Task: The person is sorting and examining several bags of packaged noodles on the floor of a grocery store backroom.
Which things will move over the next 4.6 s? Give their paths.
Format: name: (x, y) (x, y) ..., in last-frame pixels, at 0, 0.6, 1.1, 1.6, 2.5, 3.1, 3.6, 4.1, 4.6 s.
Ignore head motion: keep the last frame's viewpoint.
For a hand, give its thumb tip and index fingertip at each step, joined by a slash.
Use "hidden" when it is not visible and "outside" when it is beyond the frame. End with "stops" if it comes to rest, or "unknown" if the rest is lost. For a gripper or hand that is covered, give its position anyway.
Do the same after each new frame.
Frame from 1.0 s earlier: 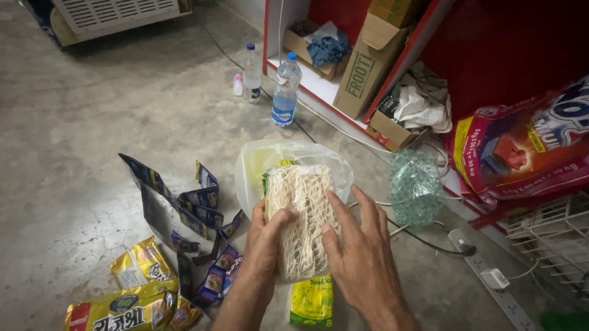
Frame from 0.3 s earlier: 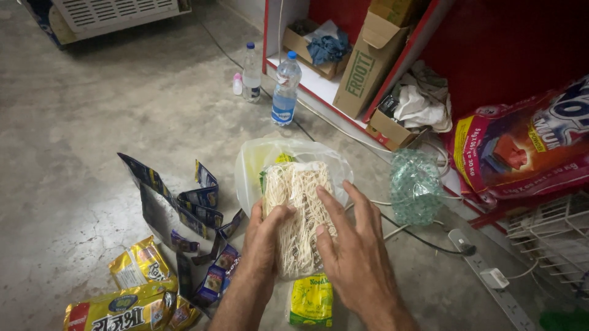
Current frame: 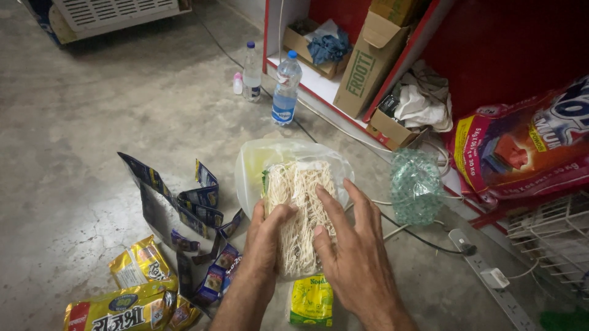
yellow and clear noodle packet: (303, 218) (306, 220) (310, 221) (310, 221) (316, 218) (316, 220) (317, 223) (325, 225) (326, 232)
left hand: (291, 207)/(285, 198) (293, 206)/(290, 197) (295, 210)/(295, 201) (290, 208)/(311, 210) (303, 202)/(284, 194) (306, 202)/(297, 203) (298, 205)/(315, 212) (295, 194)/(320, 201) (310, 207)/(314, 212)
right hand: (316, 232)/(319, 187) (307, 236)/(304, 189) (317, 211)/(346, 173) (330, 214)/(330, 209) (332, 206)/(356, 197) (358, 203)/(338, 198) (341, 201)/(349, 202) (339, 208)/(336, 211) (340, 213)/(341, 214)

